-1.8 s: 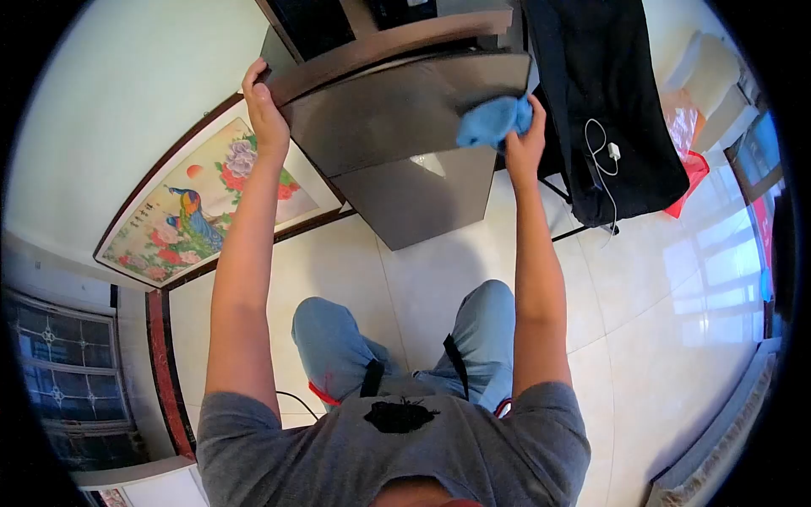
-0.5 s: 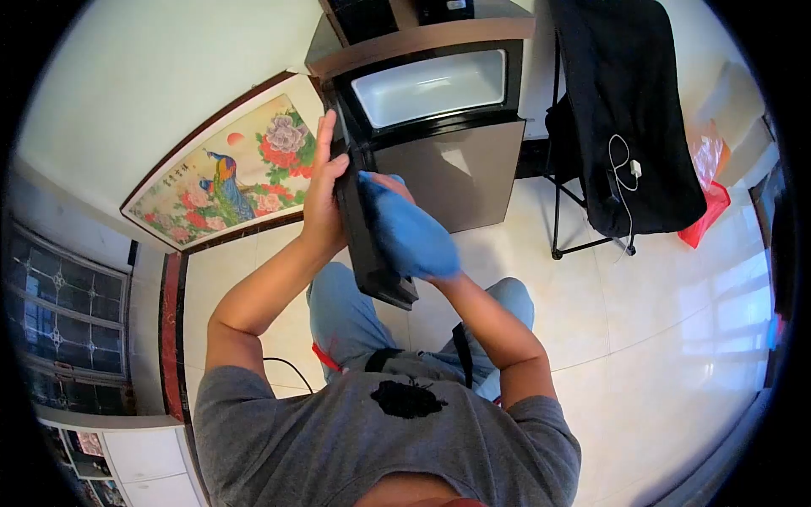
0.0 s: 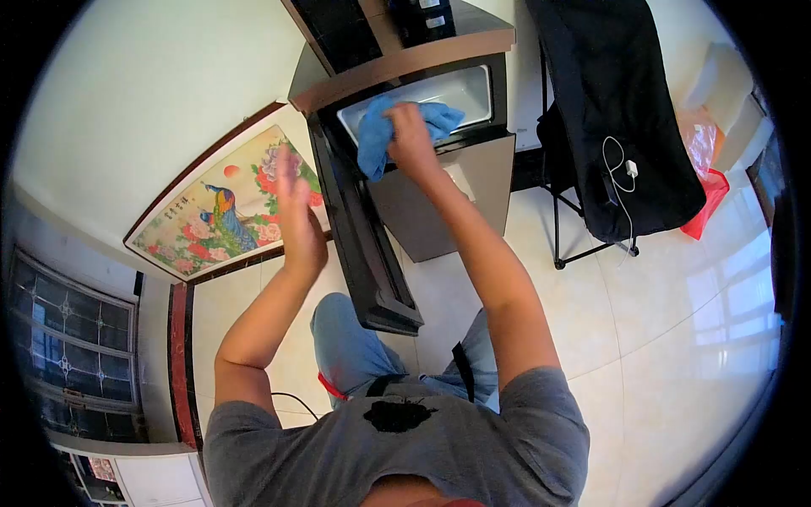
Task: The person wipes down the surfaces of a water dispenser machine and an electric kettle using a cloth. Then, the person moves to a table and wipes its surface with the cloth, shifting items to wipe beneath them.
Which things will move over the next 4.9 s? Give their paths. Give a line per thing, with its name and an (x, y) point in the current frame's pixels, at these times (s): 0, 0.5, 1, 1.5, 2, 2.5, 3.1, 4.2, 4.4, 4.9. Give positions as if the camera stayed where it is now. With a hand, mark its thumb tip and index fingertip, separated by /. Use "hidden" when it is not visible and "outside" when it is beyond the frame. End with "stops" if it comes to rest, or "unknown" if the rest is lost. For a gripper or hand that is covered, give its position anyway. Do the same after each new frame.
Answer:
blue cleaning cloth: (395, 127) (441, 111) (442, 111) (387, 118) (477, 116) (514, 143) (513, 149) (434, 184) (418, 202) (476, 198)
short glossy brown dispenser door: (362, 234) (362, 234) (362, 234) (362, 234) (362, 234) (362, 234) (361, 231) (408, 131) stops
left hand: (311, 181)/(296, 143) (311, 125)/(323, 106) (314, 125)/(288, 89) (315, 122)/(299, 85) (314, 122)/(299, 86) (312, 120)/(295, 83) (338, 168)/(298, 127) (383, 98)/(361, 66) (385, 97)/(364, 66) (379, 97)/(359, 62)
right hand: (392, 132)/(389, 111) (432, 118)/(440, 107) (447, 118)/(445, 105) (387, 136)/(368, 129) (499, 133)/(488, 111) (528, 154)/(528, 134) (527, 160)/(525, 143) (404, 201)/(408, 183) (403, 232)/(397, 228) (445, 196)/(483, 185)

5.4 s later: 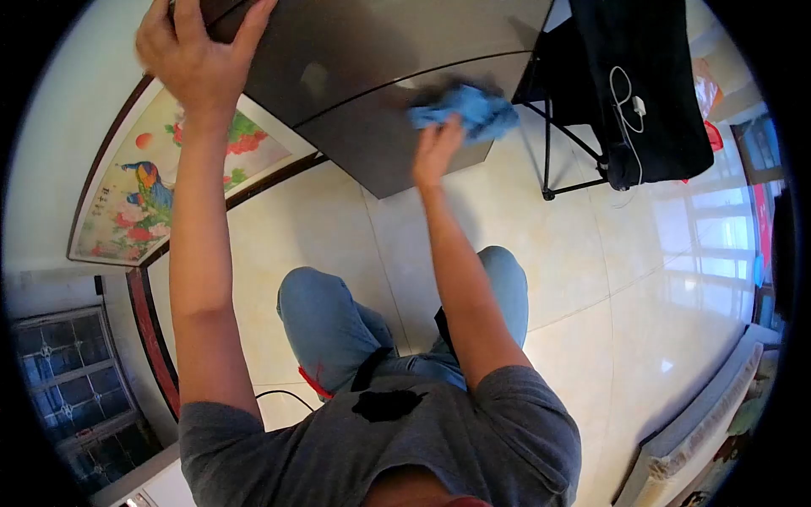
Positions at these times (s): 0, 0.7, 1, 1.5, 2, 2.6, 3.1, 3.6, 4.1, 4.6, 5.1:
blue cleaning cloth: (466, 114) (408, 147) (426, 152) (428, 124) (375, 139) (456, 149) (488, 145) (408, 133) (395, 156) (481, 148) (531, 78)
left hand: outside outside outside outside outside (273, 1)/outside outside outside outside outside outside
right hand: (425, 125)/(456, 107) (389, 153)/(428, 139) (420, 151)/(448, 149) (407, 137)/(441, 122) (376, 164)/(380, 132) (443, 142)/(455, 147) (492, 136)/(494, 137) (376, 142)/(412, 132) (389, 185)/(372, 182) (478, 143)/(489, 139) (510, 76)/(539, 76)

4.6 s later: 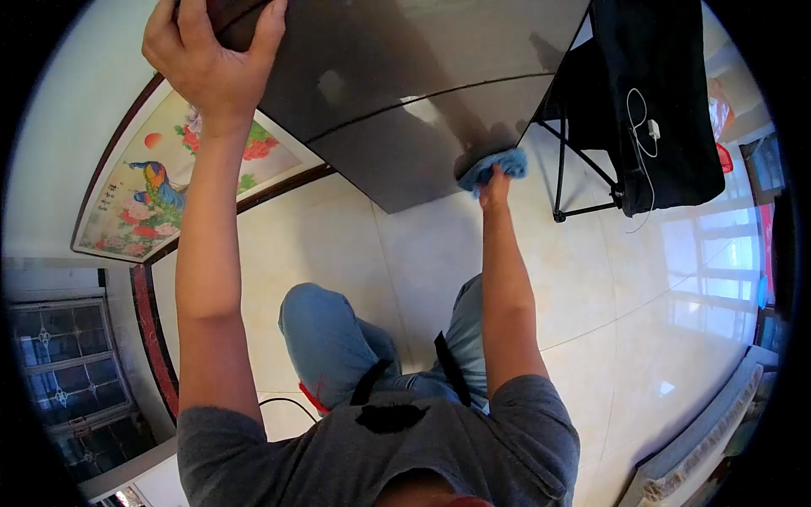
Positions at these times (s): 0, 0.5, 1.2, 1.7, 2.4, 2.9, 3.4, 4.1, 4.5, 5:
blue cleaning cloth: (494, 167) (551, 100) (575, 156) (556, 238) (402, 268) (349, 171) (411, 271) (646, 181) (621, 160) (347, 164)
tall glossy brown dispenser door: (424, 143) (424, 143) (443, 168) (444, 213) (398, 277) (398, 278) (383, 276) (452, 229) (437, 157) (416, 155)
left hand: (270, 3)/outside outside (276, 2)/outside (330, 83)/(287, 23) (372, 225)/(347, 164) (359, 218)/(345, 174) (355, 243)/(345, 175) (432, 193)/(405, 137) (390, 131)/(431, 98) (335, 204)/(295, 176)
right hand: (492, 162)/(503, 159) (530, 98)/(559, 98) (580, 163)/(578, 148) (553, 256)/(546, 249) (426, 304)/(417, 251) (359, 193)/(355, 146) (408, 286)/(405, 254) (670, 190)/(663, 176) (627, 161)/(630, 148) (344, 167)/(358, 135)

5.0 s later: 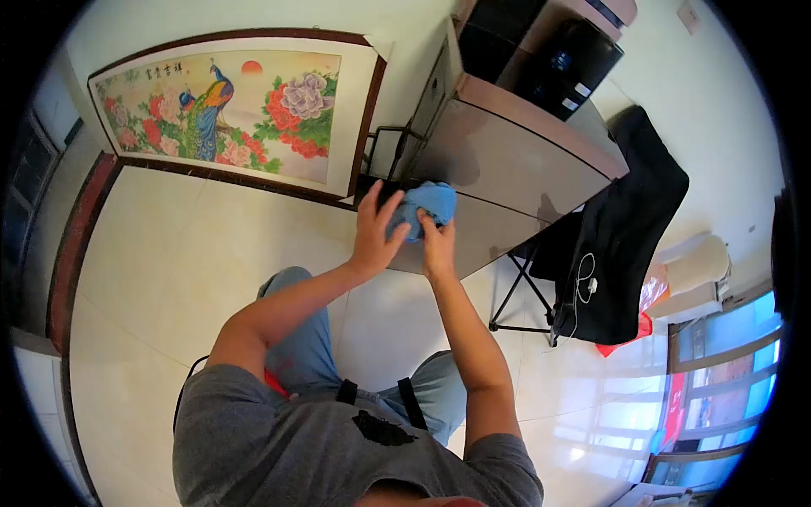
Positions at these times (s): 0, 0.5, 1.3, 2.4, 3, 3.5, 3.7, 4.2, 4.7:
blue cleaning cloth: (424, 208) (364, 147) (392, 192) (411, 34) (478, 79) (577, 126) (584, 76) (526, 86) (541, 111)
left hand: (408, 226)/(398, 193) (339, 140)/(365, 134) (387, 176)/(395, 185) (396, 18)/(417, 21) (475, 73)/(467, 71) (593, 91)/(570, 84) (518, 65)/(512, 45) (452, 95)/(474, 72) (451, 97)/(475, 73)
right hand: (427, 209)/(438, 196) (502, 87)/(517, 60) (504, 89)/(517, 71) (496, 91)/(509, 86) (504, 104)/(511, 81) (583, 129)/(538, 135) (584, 85)/(588, 81) (499, 80)/(516, 70) (521, 107)/(534, 100)

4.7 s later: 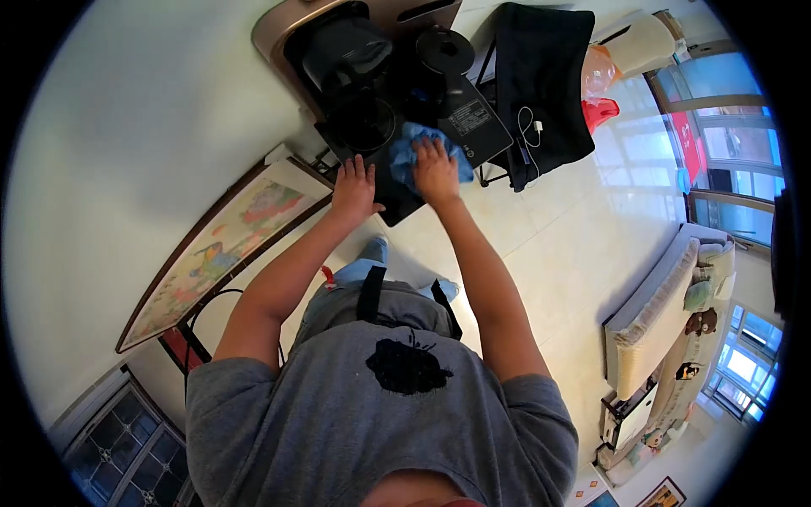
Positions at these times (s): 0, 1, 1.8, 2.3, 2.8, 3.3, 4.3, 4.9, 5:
blue cleaning cloth: (427, 153) (422, 169) (427, 197) (484, 154) (409, 187) (363, 145) (419, 192) (479, 146) (456, 137)
black electric kettle: (438, 66) (438, 66) (438, 66) (438, 66) (438, 66) (438, 66) (438, 62) (424, 144) (396, 183)
left hand: (378, 207)/(369, 163) (371, 208)/(362, 161) (381, 201)/(400, 163) unknown
right hand: (414, 166)/(417, 144) (400, 185)/(406, 158) (409, 210)/(444, 199) (480, 158)/(505, 152) (401, 194)/(402, 179) (357, 160)/(351, 142) (406, 202)/(403, 183) (443, 168)/(448, 139) (444, 160)/(443, 130)

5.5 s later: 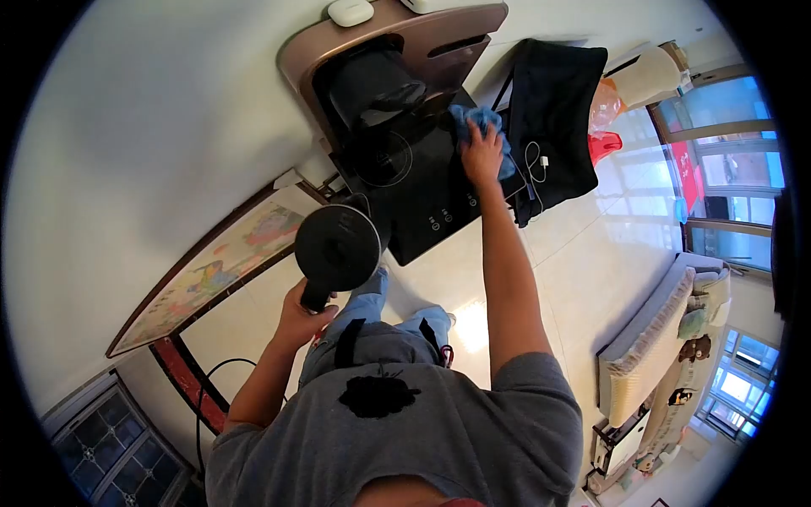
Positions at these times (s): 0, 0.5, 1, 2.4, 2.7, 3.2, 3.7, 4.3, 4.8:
blue cleaning cloth: (482, 138) (407, 149) (413, 233) (481, 109) (500, 144) (420, 223) (408, 204) (401, 234) (396, 175)
black electric kettle: (342, 246) (311, 227) (294, 228) (427, 158) (459, 111) (465, 92) (463, 96) stops
left hand: (335, 312)/(332, 287) (318, 295)/(309, 282) (303, 294)/(290, 287) (401, 221)/(397, 209) (434, 166)/(433, 155) (453, 136)/(453, 128) (466, 138)/(462, 132) (442, 153)/(427, 125) (399, 183)/(392, 147)
right hand: (463, 144)/(470, 120) (382, 158)/(383, 132) (405, 266)/(392, 245) (462, 104)/(458, 88) (483, 143)/(483, 127) (403, 248)/(394, 230) (379, 218)/(381, 192) (402, 253)/(400, 230) (419, 164)/(413, 149)

